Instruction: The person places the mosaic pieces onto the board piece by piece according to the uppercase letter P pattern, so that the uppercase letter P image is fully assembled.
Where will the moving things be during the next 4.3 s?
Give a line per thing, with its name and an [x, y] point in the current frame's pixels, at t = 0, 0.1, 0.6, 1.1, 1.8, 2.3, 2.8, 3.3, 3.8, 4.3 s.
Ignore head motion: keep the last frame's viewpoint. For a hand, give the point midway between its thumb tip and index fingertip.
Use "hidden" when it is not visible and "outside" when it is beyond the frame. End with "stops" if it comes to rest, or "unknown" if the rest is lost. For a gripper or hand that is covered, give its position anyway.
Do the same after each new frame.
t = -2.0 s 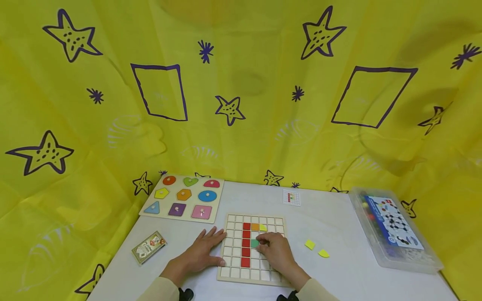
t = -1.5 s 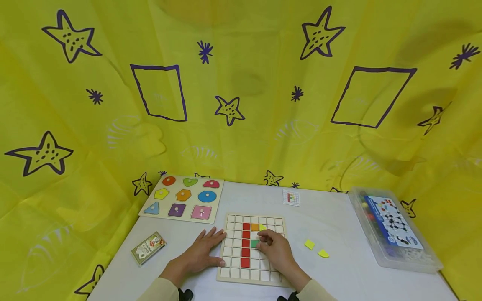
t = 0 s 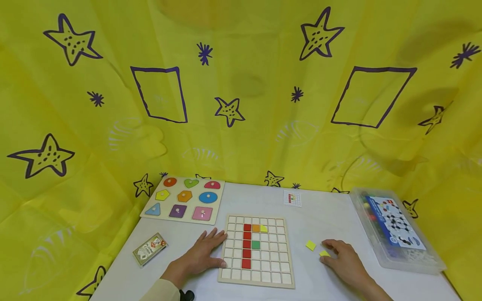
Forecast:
yellow quarter-circle mosaic tile: [325, 253] [325, 253] [325, 253] [325, 253] [322, 250] [313, 242] [293, 232] [273, 232] [265, 244] [263, 245]
right hand: [325, 251] [327, 253] [328, 253] [328, 255] [325, 251] [317, 241] [298, 231] [278, 232] [269, 243] [267, 246]

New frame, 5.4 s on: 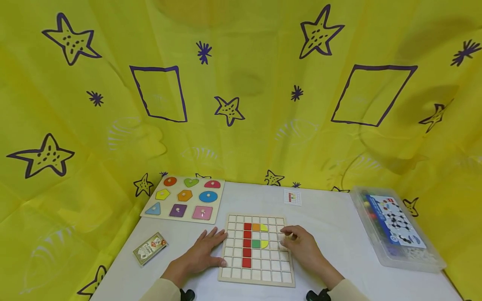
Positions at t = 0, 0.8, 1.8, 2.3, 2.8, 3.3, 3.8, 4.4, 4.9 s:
yellow square mosaic tile: hidden [311, 244] [311, 237] [307, 229] [295, 222] [282, 221] [272, 224] [265, 232] hidden
right hand: [285, 238] [315, 246] [318, 239] [313, 230] [301, 223] [289, 222] [278, 226] [270, 233] unknown

